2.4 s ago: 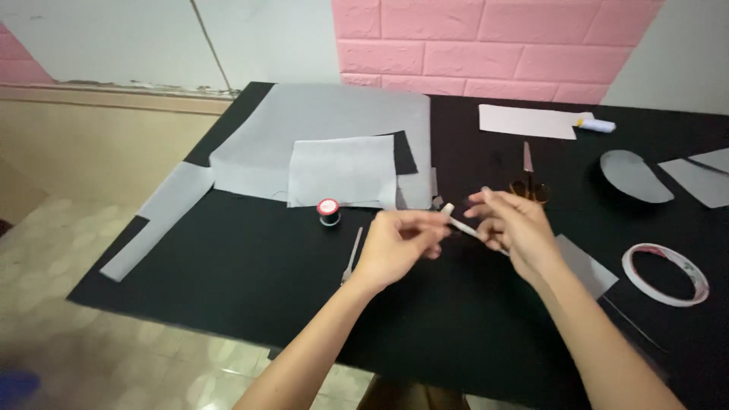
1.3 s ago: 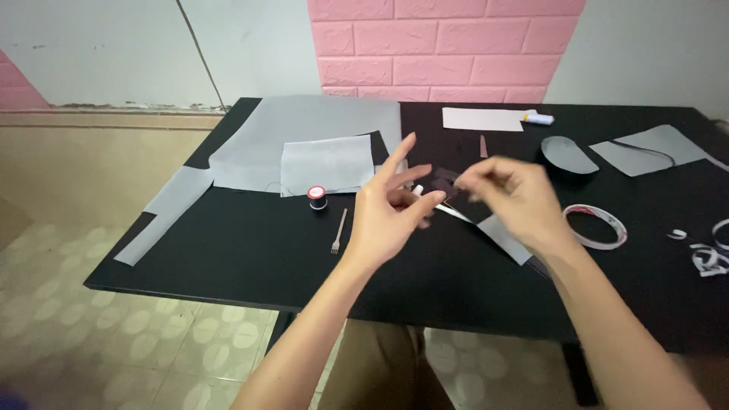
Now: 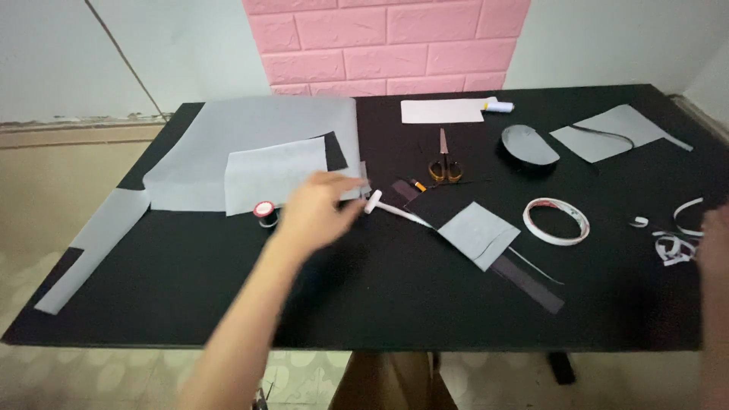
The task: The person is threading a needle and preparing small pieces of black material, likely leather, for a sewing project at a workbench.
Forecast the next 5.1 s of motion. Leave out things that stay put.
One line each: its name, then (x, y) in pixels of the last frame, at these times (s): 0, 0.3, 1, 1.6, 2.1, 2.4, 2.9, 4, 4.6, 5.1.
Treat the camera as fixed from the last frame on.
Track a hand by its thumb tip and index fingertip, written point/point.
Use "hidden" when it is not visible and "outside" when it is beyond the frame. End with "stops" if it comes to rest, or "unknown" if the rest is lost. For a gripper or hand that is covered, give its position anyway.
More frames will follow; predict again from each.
small black leather piece with gray backing: (473, 231) (473, 231) (382, 183) (363, 182) (356, 183) (359, 183) (358, 183) (370, 164) (376, 154) (387, 159)
sewing needle with black thread: hidden hidden (389, 157) (388, 169) (389, 170) (387, 170) (389, 170) (384, 172) (391, 177) (396, 174)
left hand: (360, 206)/(364, 188) (426, 231)/(445, 217) (382, 166)/(382, 154) (376, 169)/(373, 155) (374, 170)/(370, 156) (373, 170)/(370, 156) (373, 170)/(370, 157) (368, 174)/(368, 163) (364, 170)/(377, 163) (392, 186)/(385, 171)
right hand: (690, 218)/(713, 206) (605, 169)/(616, 163) (403, 167)/(400, 169) (404, 181)/(403, 190) (404, 181)/(402, 189) (402, 181)/(401, 189) (403, 185)/(402, 192) (398, 184)/(394, 191) (397, 178)/(387, 181) (402, 180)/(399, 185)

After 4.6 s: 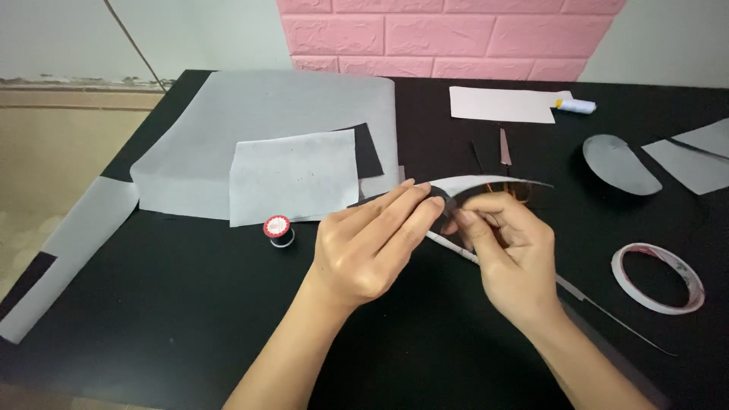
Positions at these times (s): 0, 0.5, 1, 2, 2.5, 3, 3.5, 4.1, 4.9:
small black leather piece with gray backing: (449, 188) (461, 193) (461, 264) (428, 246) (431, 260) (432, 248) (392, 216) (326, 184) (210, 162)
left hand: (427, 209)/(447, 199) (462, 231)/(458, 212) (462, 273)/(467, 170) (432, 220)/(431, 215) (439, 224)/(434, 221) (434, 221)/(430, 217) (383, 195)/(389, 192) (298, 157)/(301, 156) (176, 157)/(178, 154)
right hand: (462, 211)/(447, 213) (467, 212)/(460, 217) (471, 232)/(469, 241) (446, 218)/(437, 214) (467, 207)/(463, 220) (534, 177)/(526, 179) (589, 149)/(621, 141) outside outside

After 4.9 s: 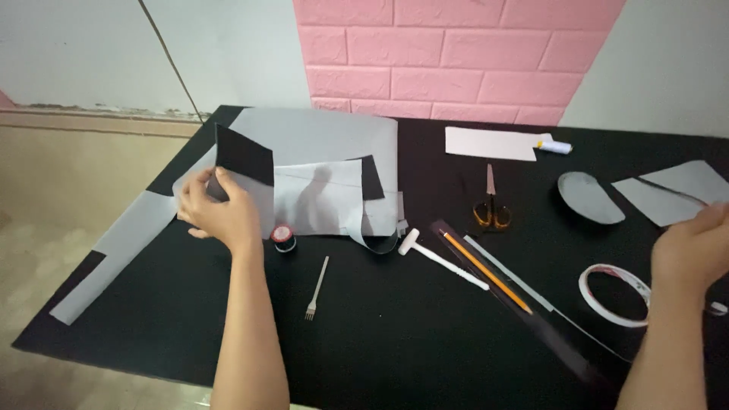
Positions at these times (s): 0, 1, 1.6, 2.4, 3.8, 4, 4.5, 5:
small black leather piece with gray backing: (244, 180) (424, 253) (433, 272) (423, 270) (425, 271) (434, 247) (442, 231) (444, 204)
sewing needle with black thread: hidden hidden (458, 229) (449, 239) (449, 241) (447, 239) (446, 228) hidden
left hand: (218, 175)/(220, 172) (420, 223)/(421, 229) (434, 236)/(438, 241) (439, 244)/(441, 250) (441, 242)/(444, 249) (435, 237)/(418, 256) (436, 228)/(430, 233) (424, 225)/(427, 217)
right hand: (723, 207)/(712, 209) (516, 198)/(510, 195) (470, 234)/(469, 242) (460, 248)/(463, 262) (458, 250)/(461, 266) (457, 249)/(460, 263) (457, 237)/(458, 244) (452, 231)/(449, 233)

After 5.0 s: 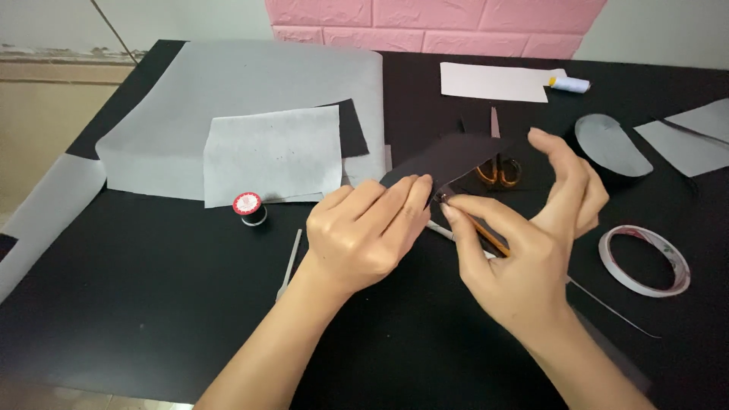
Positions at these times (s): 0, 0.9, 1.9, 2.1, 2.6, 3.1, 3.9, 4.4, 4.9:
small black leather piece with gray backing: (447, 162) (462, 169) (458, 158) (470, 162) (466, 162) (460, 170) (498, 169) (421, 174) (403, 176)
left hand: (419, 192)/(423, 180) (451, 215)/(453, 196) (437, 213)/(432, 217) (436, 210)/(431, 214) (440, 213)/(439, 212) (433, 210)/(434, 212) (457, 197)/(450, 229) (429, 185)/(427, 175) (422, 184)/(426, 176)
right hand: (455, 197)/(452, 201) (468, 179)/(470, 218) (466, 194)/(457, 216) (480, 187)/(464, 208) (470, 189)/(457, 208) (473, 187)/(463, 213) (506, 180)/(498, 232) (507, 194)/(475, 243) (437, 204)/(434, 190)

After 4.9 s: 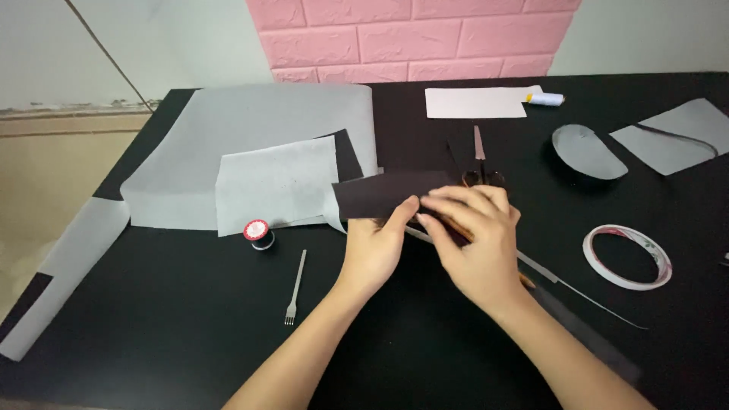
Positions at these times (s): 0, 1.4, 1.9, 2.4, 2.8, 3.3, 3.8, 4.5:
small black leather piece with gray backing: (394, 194) (340, 165) (174, 157) (210, 134) (411, 289) (421, 239) (440, 263) (444, 260)
sewing needle with black thread: hidden hidden hidden hidden hidden (461, 185) (476, 178) (499, 171)
left hand: (411, 199)/(415, 192) (357, 171)/(355, 175) (215, 158)/(233, 161) (238, 142)/(245, 158) (411, 244)/(420, 222) (411, 221)/(418, 189) (440, 239)/(449, 205) (428, 222)/(439, 193)
right hand: (424, 215)/(420, 203) (560, 153)/(569, 164) (687, 167)/(675, 163) (680, 153)/(669, 152) (521, 159)/(516, 168) (471, 185)/(464, 198) (491, 183)/(484, 198) (513, 172)/(509, 178)

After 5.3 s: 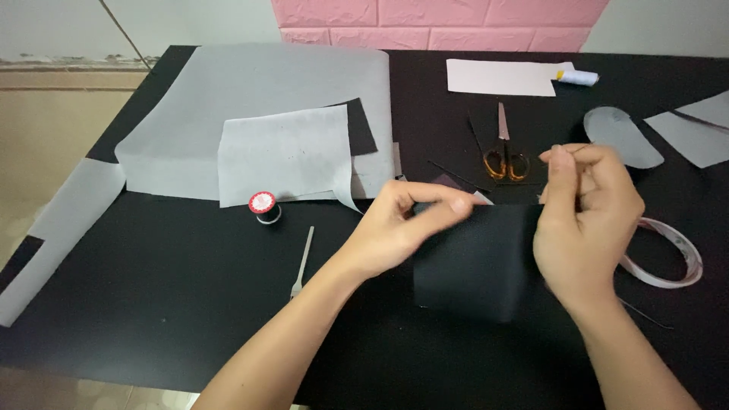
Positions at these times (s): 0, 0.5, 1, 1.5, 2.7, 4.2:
small black leather piece with gray backing: (476, 260) (454, 230) (443, 226) (460, 229) (345, 111) (460, 233)
left hand: (467, 206)/(486, 211) (446, 191)/(452, 179) (454, 193)/(461, 182) (448, 190)/(454, 180) (301, 111)/(303, 100) (461, 201)/(468, 191)
right hand: (560, 151)/(546, 166) (643, 142)/(616, 139) (462, 206)/(462, 193) (523, 168)/(518, 175) (695, 113)/(685, 137) (502, 213)/(515, 248)

